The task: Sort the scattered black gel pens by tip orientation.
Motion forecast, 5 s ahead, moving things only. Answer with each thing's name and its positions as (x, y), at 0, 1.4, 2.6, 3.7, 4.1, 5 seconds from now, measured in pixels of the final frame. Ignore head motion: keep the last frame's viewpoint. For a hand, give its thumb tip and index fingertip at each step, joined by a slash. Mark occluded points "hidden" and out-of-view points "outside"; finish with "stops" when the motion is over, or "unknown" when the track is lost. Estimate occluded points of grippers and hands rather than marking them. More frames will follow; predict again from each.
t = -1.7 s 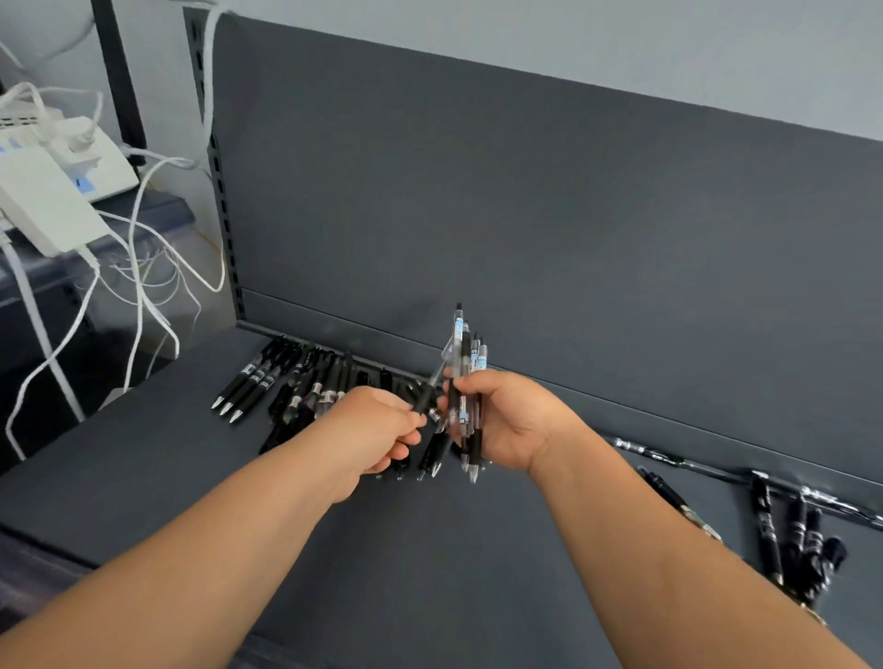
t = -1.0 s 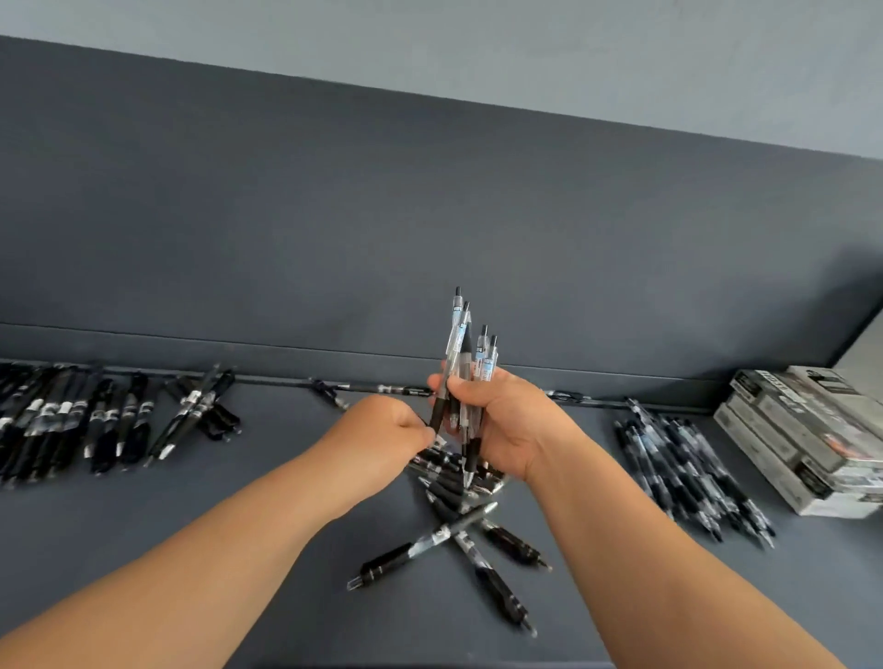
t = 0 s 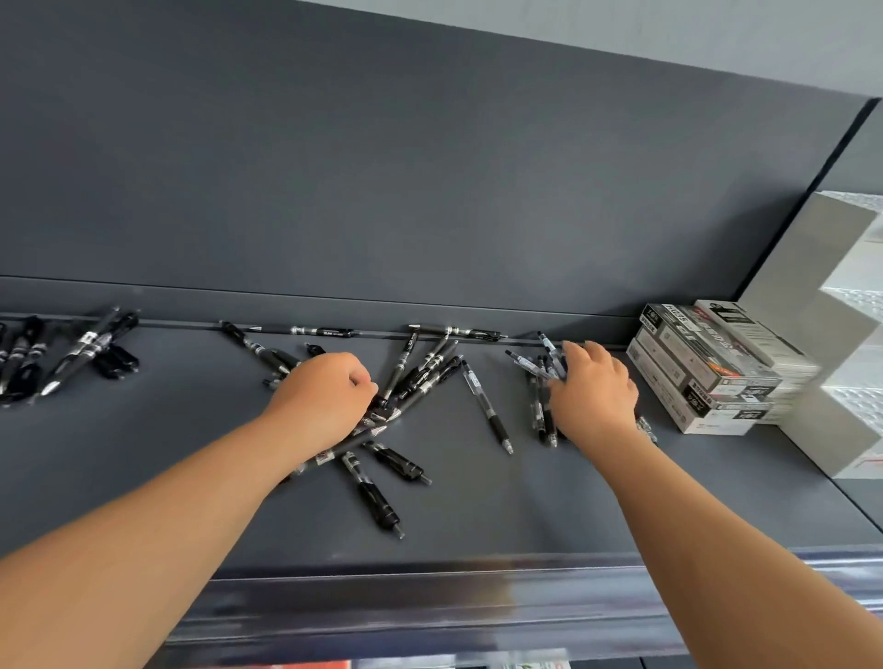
black gel pen: (306, 331) (312, 330) (263, 355) outside outside hidden
black gel pen: (458, 332) (445, 332) (374, 360) (13, 325) (16, 348) hidden
left hand: (370, 376)/(370, 380) (279, 326)/(294, 321) (234, 353)/(251, 351) outside outside (224, 349)/(231, 311)
right hand: (555, 376)/(567, 342) (482, 343)/(472, 331) (400, 354)/(374, 357) (9, 341)/(42, 324) (13, 343)/(46, 327) (323, 342)/(318, 317)

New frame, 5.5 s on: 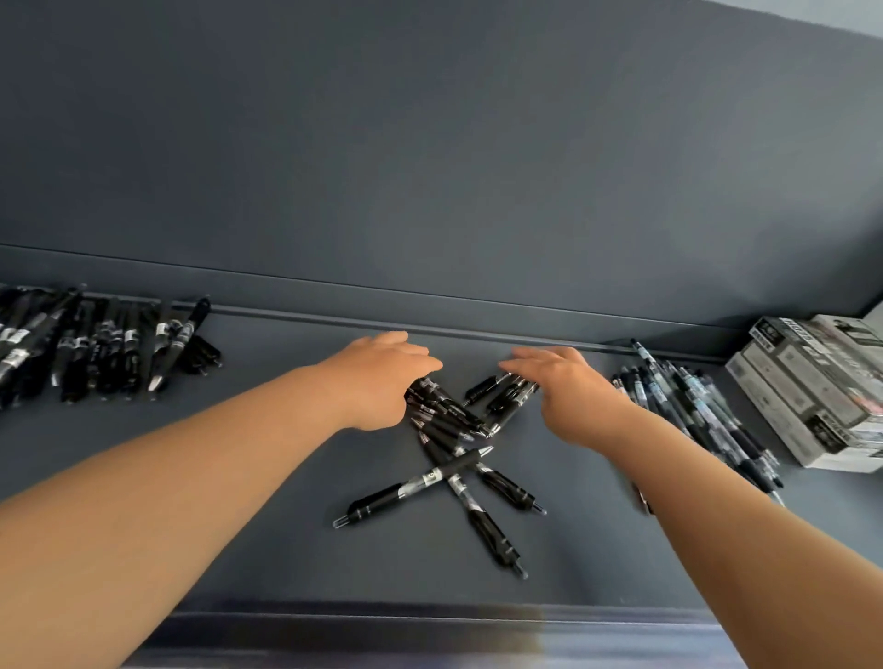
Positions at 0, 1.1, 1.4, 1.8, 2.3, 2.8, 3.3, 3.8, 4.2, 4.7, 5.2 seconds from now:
bunch of black gel pens: (441, 407) (329, 338) (289, 323) (120, 316) (55, 339) (95, 337) (70, 361) stops
bunch of three black gel pens: (505, 396) (466, 339) (401, 325) (261, 328) (197, 343) (200, 350) stops
black gel pen with silver tip: (413, 487) (413, 487) (413, 487) (413, 487) (413, 487) (413, 487) (413, 487) (427, 478) (381, 436) (323, 413) (154, 380)
pair of black gel pens: (480, 494) (480, 494) (480, 494) (480, 494) (480, 494) (480, 494) (480, 494) (480, 494) (480, 494) (453, 462) (283, 409)
left hand: (389, 382)/(444, 355) (341, 346)/(347, 347) (297, 337)/(305, 331) (132, 329)/(137, 319) (65, 329)/(68, 315) (72, 336)/(92, 310) (259, 352)/(254, 304) (436, 509)/(408, 470) (371, 446)/(368, 449) (320, 433)/(311, 441) (135, 402)/(123, 421)
right hand: (559, 394)/(498, 359) (454, 349)/(457, 342) (386, 327)/(385, 314) (241, 330)/(238, 317) (196, 321)/(199, 318) (252, 344)/(236, 317) (372, 351)/(345, 328) (461, 429)/(450, 409) (469, 433)/(482, 432) (445, 453)/(446, 440) (263, 402)/(259, 402)

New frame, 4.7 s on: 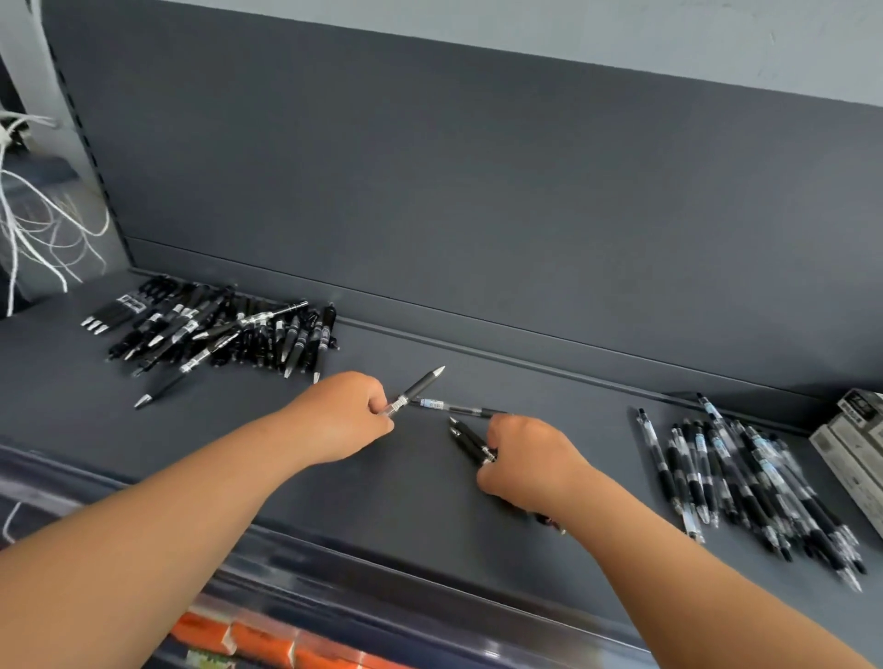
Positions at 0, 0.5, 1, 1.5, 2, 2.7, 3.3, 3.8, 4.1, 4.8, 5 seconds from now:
black gel pen with silver tip: (395, 406) (278, 358) (217, 311) (248, 319) hidden hidden hidden hidden hidden hidden hidden
pair of black gel pens: (499, 469) (367, 394) (290, 339) (282, 347) hidden hidden hidden hidden hidden hidden hidden
clear gel pen with blue label: (459, 408) hidden hidden hidden (437, 398) (678, 433) hidden hidden hidden hidden hidden
left hand: (391, 418)/(383, 423) (264, 369)/(252, 382) (197, 311)/(187, 323) (234, 303)/(232, 294) (358, 349)/(365, 317) (532, 398)/(532, 364) (676, 449)/(652, 411) (714, 461)/(675, 436) (742, 461)/(673, 421) (735, 470)/(705, 464) (728, 467)/(725, 468)
right hand: (493, 458)/(495, 448) (351, 385)/(348, 385) (275, 327)/(289, 331) (326, 313)/(332, 303) (448, 401)/(455, 381) (686, 436)/(687, 433) (761, 466)/(764, 462) (812, 482)/(839, 474) (780, 471)/(793, 473) (792, 493)/(804, 474) (798, 485)/(803, 473)

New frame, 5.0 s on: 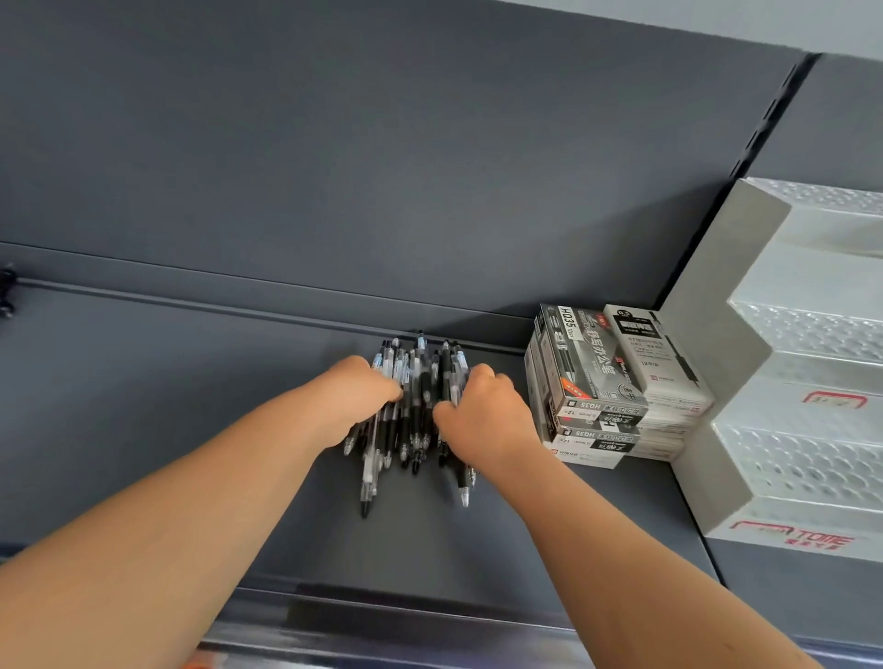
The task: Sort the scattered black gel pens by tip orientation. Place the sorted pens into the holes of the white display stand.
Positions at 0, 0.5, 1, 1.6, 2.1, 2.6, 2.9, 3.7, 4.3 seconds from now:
handful of clear gel pens: (377, 430) (377, 400) (408, 347) (659, 349) (730, 376) (702, 381) (701, 383) (788, 390) (770, 392)
small bunch of clear gel pens: (458, 421) (473, 389) (488, 341) (714, 354) hidden hidden hidden hidden hidden
clear gel pen with black grip: hidden hidden hidden (773, 387) outside (834, 378) (794, 402) (820, 413) (843, 423)
clear gel pen with black grip: hidden hidden hidden hidden hidden hidden hidden (841, 406) (880, 391)
left hand: (394, 392)/(380, 394) (389, 368)/(389, 370) (460, 301)/(439, 308) (712, 302)/(695, 298) (762, 347)/(752, 334) (734, 352)/(720, 337) (740, 355)/(722, 339) (858, 390)/(840, 351) (831, 383)/(809, 354)
right hand: (447, 401)/(469, 389) (475, 374)/(478, 381) (484, 329)/(467, 317) (751, 326)/(708, 340) (878, 343)/outside (829, 356)/(836, 349) (792, 380)/(800, 373) (853, 361)/(875, 362) outside

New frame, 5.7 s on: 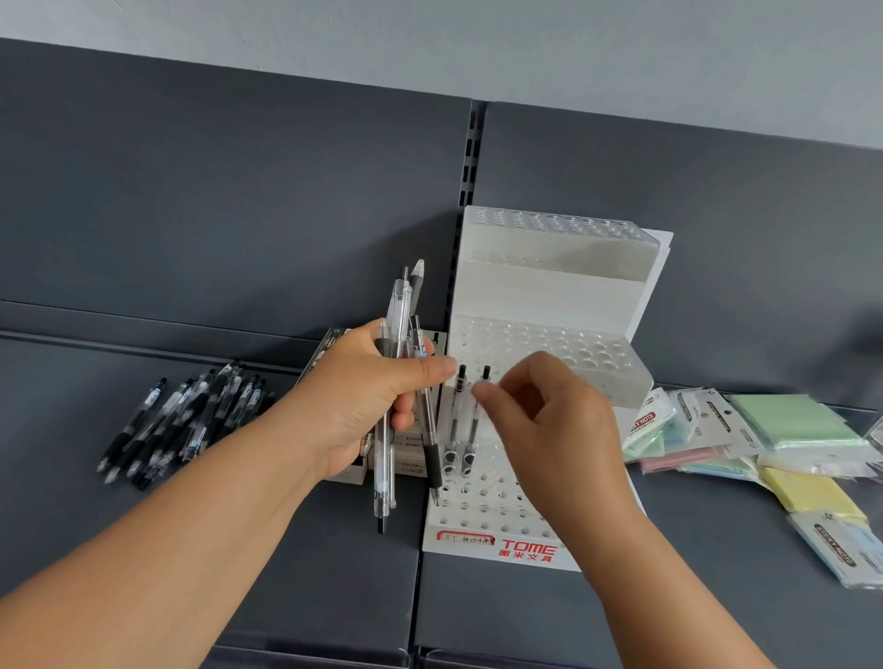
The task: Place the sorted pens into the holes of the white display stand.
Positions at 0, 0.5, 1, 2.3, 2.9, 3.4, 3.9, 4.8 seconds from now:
handful of clear gel pens: (400, 390) (392, 370) (416, 361) (419, 380) (434, 391) (430, 395) (386, 322) (458, 351)
clear gel pen with black grip: hidden (432, 382) (450, 404) (500, 438) stops
clear gel pen with black grip: hidden hidden hidden (472, 386) (551, 377) (522, 423) (551, 441) (551, 441)
clear gel pen with black grip: hidden hidden hidden hidden hidden hidden (425, 376) (573, 389)
left hand: (457, 366)/(432, 354) (446, 321)/(423, 327) (474, 320)/(442, 323) (484, 364)/(463, 336) (484, 330)/(481, 349) (465, 316)/(459, 352) (404, 266)/(408, 291) (480, 341)/(467, 374)
right hand: (475, 382)/(500, 399) (464, 426)/(458, 420) (442, 381)/(463, 370) (520, 350)/(510, 353) (563, 335)/(555, 337) (532, 394)/(540, 412) (451, 437)/(462, 430) (587, 344)/(601, 337)

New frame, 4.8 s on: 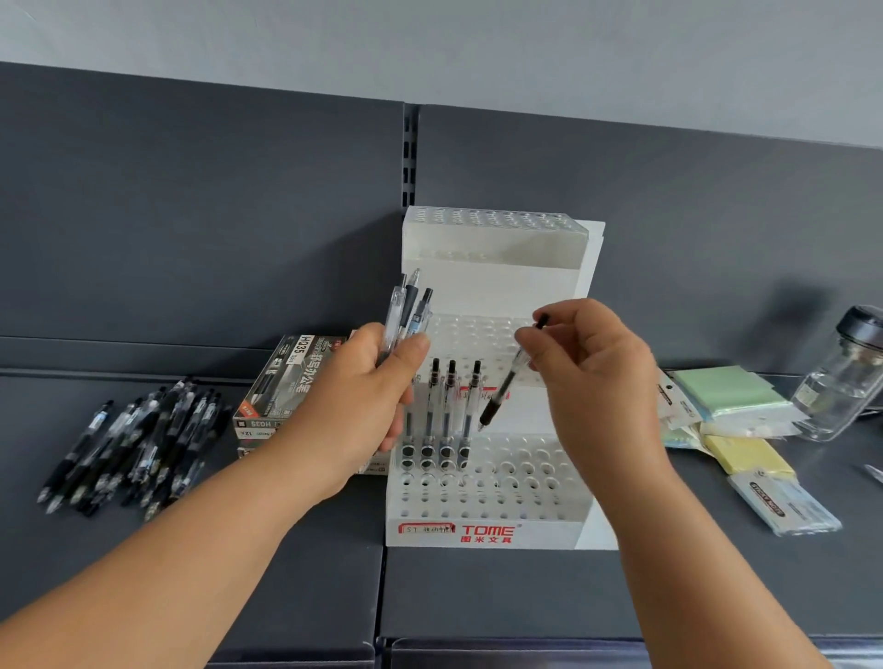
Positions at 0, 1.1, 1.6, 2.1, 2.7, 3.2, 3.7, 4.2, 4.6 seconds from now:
handful of clear gel pens: (400, 345) (451, 367) (432, 360) (464, 376) hidden hidden hidden hidden hidden
clear gel pen with black grip: (512, 372) (489, 419) stops
clear gel pen with black grip: hidden (478, 359) (521, 387) (508, 416) stops
clear gel pen with black grip: hidden hidden (451, 340) (502, 356) (546, 386) (579, 375) (534, 415) (547, 446) (547, 446)
clear gel pen with black grip: hidden hidden hidden hidden (456, 345) (486, 330) (475, 367) (543, 392) (598, 366)
left hand: (421, 334)/(411, 366) (472, 364)/(484, 381) (449, 362)/(455, 378) (480, 391)/(488, 389) (501, 362)/(502, 363) (525, 325)/(516, 345) (469, 355)/(498, 375) (542, 374)/(565, 390) (510, 377)/(512, 351)
right hand: (521, 329)/(532, 321) (495, 341)/(488, 340) (531, 363)/(529, 358) (538, 340)/(531, 349) (575, 403)/(585, 404) (563, 346)/(565, 347) (537, 400)/(532, 410) (568, 350)/(568, 351) (615, 331)/(621, 330)

